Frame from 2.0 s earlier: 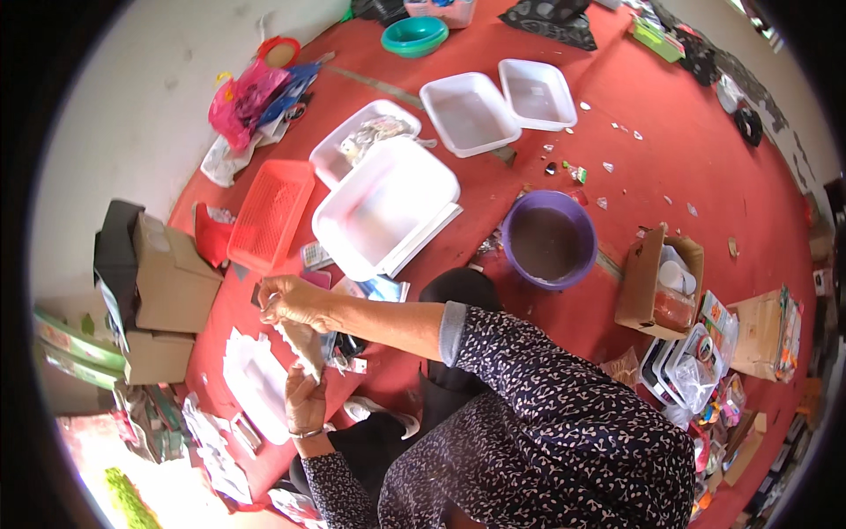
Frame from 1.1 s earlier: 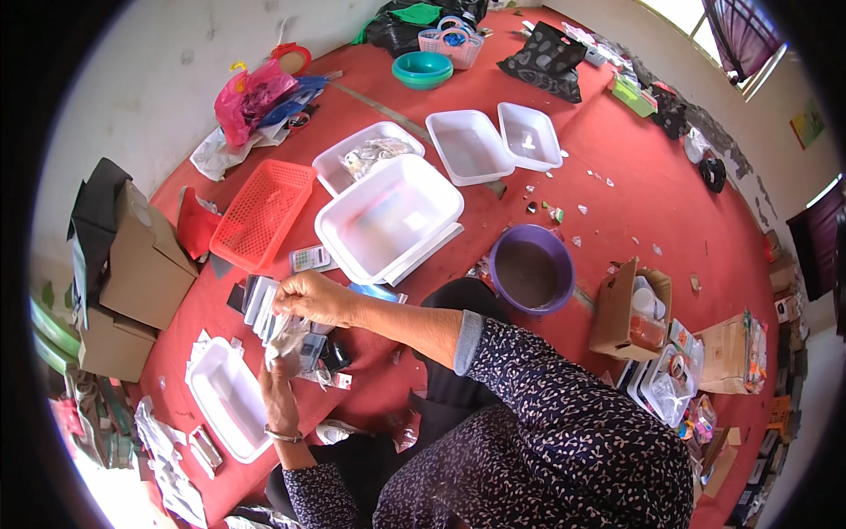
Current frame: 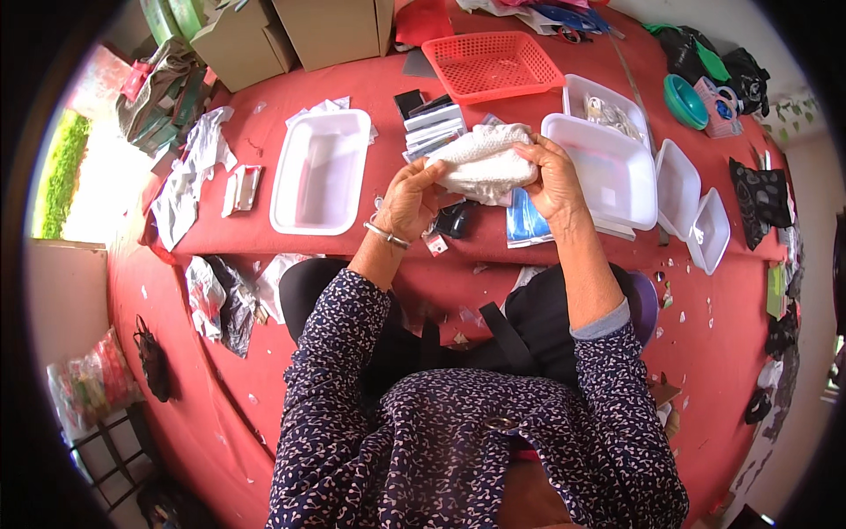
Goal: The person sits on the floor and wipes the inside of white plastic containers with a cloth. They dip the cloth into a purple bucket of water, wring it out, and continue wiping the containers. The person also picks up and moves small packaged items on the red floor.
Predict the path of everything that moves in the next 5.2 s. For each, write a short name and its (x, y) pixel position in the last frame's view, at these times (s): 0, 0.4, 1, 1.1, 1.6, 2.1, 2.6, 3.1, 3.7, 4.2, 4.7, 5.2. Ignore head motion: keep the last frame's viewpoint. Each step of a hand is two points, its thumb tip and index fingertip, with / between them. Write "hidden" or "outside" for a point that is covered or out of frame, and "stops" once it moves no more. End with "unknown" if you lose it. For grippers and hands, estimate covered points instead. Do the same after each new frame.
white cloth: (484, 164) (487, 169) (473, 177) (484, 173) (538, 142) (403, 183) (467, 228) (513, 187) (450, 207) (549, 174) (537, 193) (521, 216)
large white plastic tub: (603, 172) (603, 172) (603, 172) (603, 172) (603, 172) (603, 172) (603, 172) (603, 172) (603, 172) (603, 172) (602, 171) (554, 116)
left hand: (440, 162)/(450, 162) (439, 158)/(427, 158) (430, 159)/(422, 164) (440, 166)/(428, 173) (428, 165)/(478, 193) (386, 174)/(387, 161) (463, 205)/(469, 184) (453, 177)/(468, 180) (435, 188)/(443, 183) (413, 166)/(425, 169) (396, 166)/(401, 157) (437, 162)/(453, 162)
right hand: (521, 144)/(513, 132) (522, 142)/(520, 142) (513, 146)/(509, 140) (524, 143)/(525, 138) (500, 157)/(507, 157) (434, 215)/(443, 222) (458, 175)/(453, 192) (527, 139)/(512, 160) (452, 186)/(467, 160) (548, 154)/(559, 148) (554, 176)/(562, 173) (525, 198)/(527, 194)

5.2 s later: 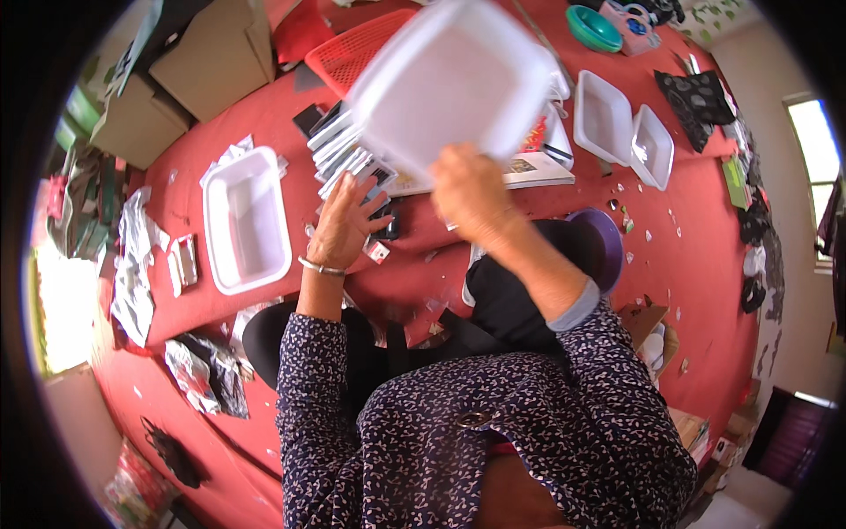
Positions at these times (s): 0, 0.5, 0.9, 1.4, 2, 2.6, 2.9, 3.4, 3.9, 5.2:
white cloth: (448, 199) (434, 241) (451, 71) (394, 205) (551, 1) (346, 142) (394, 132) (480, 121) (495, 194) (620, 175)
large white plastic tub: (449, 90) (405, 128) (419, 138) (425, 133) (449, 146) (436, 140) (442, 141) (328, 99) (423, 101) (593, 120)
left hand: (344, 177)/(363, 169) (349, 210)/(360, 178) (370, 215)/(380, 175) (362, 215)/(369, 176) (374, 217)/(392, 181) (373, 219)/(389, 182) (377, 214)/(387, 179) (305, 196)/(307, 161) (330, 187)/(341, 161) (417, 269)/(417, 258)
right hand: (443, 182)/(445, 176) (408, 208)/(411, 203) (479, 74)/(487, 47) (413, 197)/(391, 200) (570, 14)/outside (377, 124)/(361, 113) (417, 109)/(418, 104) (459, 96)/(447, 117) (446, 158)/(451, 164) (627, 148)/(616, 154)

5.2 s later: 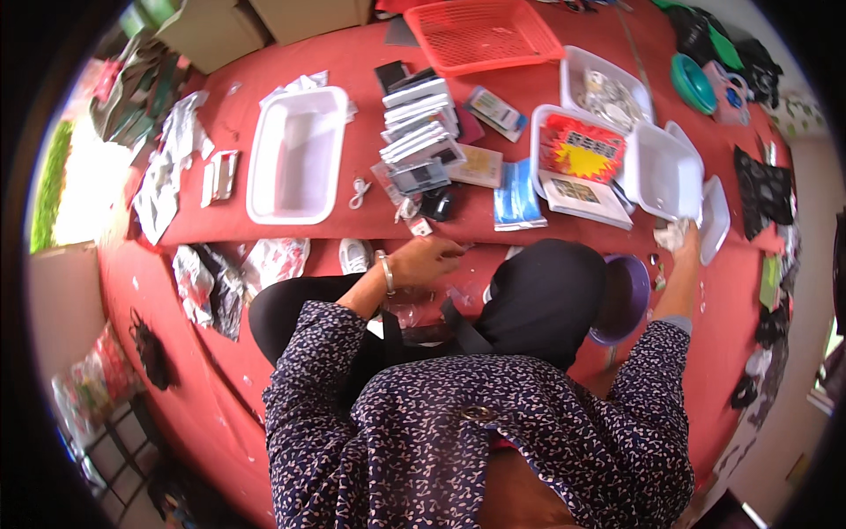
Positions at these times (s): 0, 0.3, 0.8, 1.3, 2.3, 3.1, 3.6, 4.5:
white cloth: (670, 235) (568, 164) (412, 248) (666, 177) (531, 174) (543, 166) stops
stack of clear flat packaged cases: (422, 155) (422, 155) (422, 155) (422, 155) (422, 155) (422, 155) (426, 173) (469, 116)
left hand: (452, 261)/(455, 250) (440, 197)/(445, 216) (368, 182)/(369, 170) (435, 238)/(448, 237) (464, 268)/(464, 262) (468, 277)/(468, 274) (469, 282)/(464, 279) (388, 180)/(408, 183)
right hand: (685, 212)/(673, 213) (576, 144)/(568, 148) (403, 212)/(400, 210) (685, 153)/(671, 143) (512, 160)/(510, 135) (417, 169)/(395, 130) (442, 181)/(423, 155) (487, 111)/(468, 96)

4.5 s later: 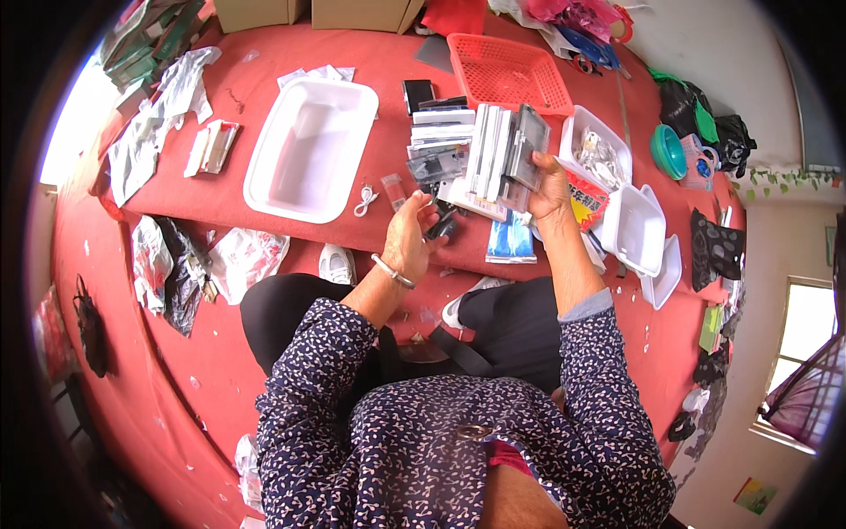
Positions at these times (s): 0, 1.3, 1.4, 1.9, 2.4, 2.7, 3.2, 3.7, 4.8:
stack of clear flat packaged cases: (506, 155) (459, 190) (447, 198) (441, 195) (463, 259) (438, 251) (413, 237) (415, 195) (405, 199)
left hand: (420, 195)/(433, 202) (439, 186)/(436, 167) (438, 187)/(441, 174) (414, 183)/(446, 184) (426, 220)/(471, 228) (405, 225)/(442, 229) (383, 207)/(427, 215) (396, 192)/(406, 188) (400, 189)/(388, 181)
right hand: (533, 157)/(513, 138) (461, 201)/(465, 156) (443, 201)/(464, 152) (448, 212)/(475, 151) (488, 185)/(462, 181) (455, 187)/(448, 189) (457, 188)/(464, 153) (416, 211)/(469, 159) (409, 216)/(404, 178)

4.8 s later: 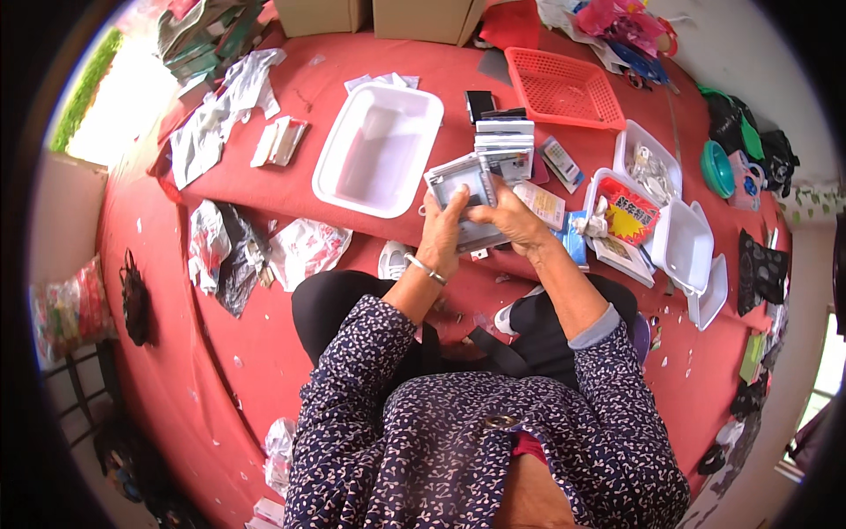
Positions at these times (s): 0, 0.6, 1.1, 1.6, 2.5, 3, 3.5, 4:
stack of clear flat packaged cases: (468, 198) (488, 194) (374, 160) (354, 184) (366, 195) stops
stack of clear flat packaged cases: (504, 145) (504, 145) (504, 145) (504, 145) (504, 145) (495, 150) (495, 157) (570, 139)
left hand: (465, 188)/(453, 181) (422, 187)/(434, 186) (506, 327)/(500, 306) (512, 334)/(511, 315) (497, 328)/(494, 311) (493, 318)/(490, 306) (495, 318)/(491, 306) (501, 206)/(505, 201)
right hand: (473, 214)/(468, 179) (507, 196)/(487, 169) (383, 174)/(388, 127) (366, 210)/(359, 159) (392, 154)/(397, 146) (510, 168)/(503, 137) (514, 173)/(508, 142) (585, 148)/(573, 132)

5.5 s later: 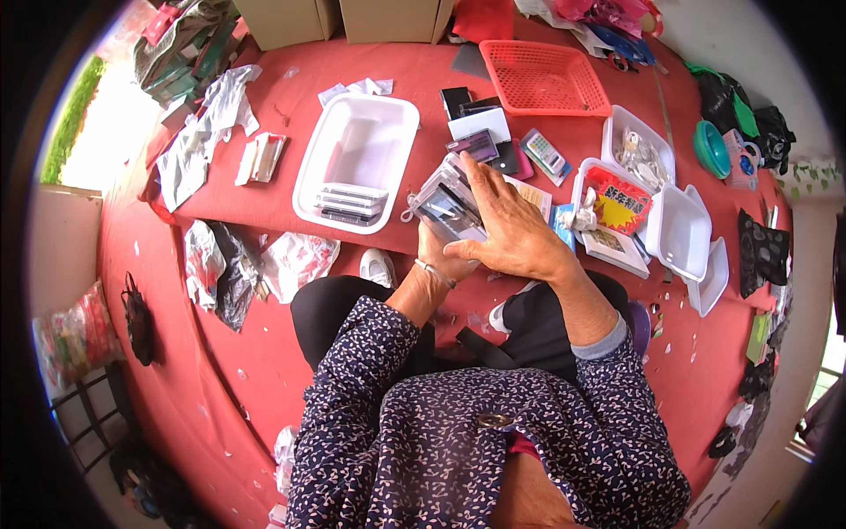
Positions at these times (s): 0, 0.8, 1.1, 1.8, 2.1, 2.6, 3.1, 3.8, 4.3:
stack of clear flat packaged cases: (449, 208) (468, 205) (424, 138) (355, 176) stops
left hand: (436, 194)/(471, 181) (433, 196)/(476, 182) (456, 214)/(466, 219) (500, 248)/(510, 246) (491, 246)/(501, 242) (487, 253)/(495, 245) (502, 267)/(510, 263) (506, 273)/(514, 271) (509, 272)/(516, 270)
right hand: (459, 246)/(475, 154) (470, 206)/(465, 164) (422, 142)/(422, 102) (350, 188)/(350, 150) (354, 186)/(360, 147) (359, 171)/(367, 139) (467, 146)/(462, 137) (483, 133)/(467, 118) (515, 145)/(515, 139)

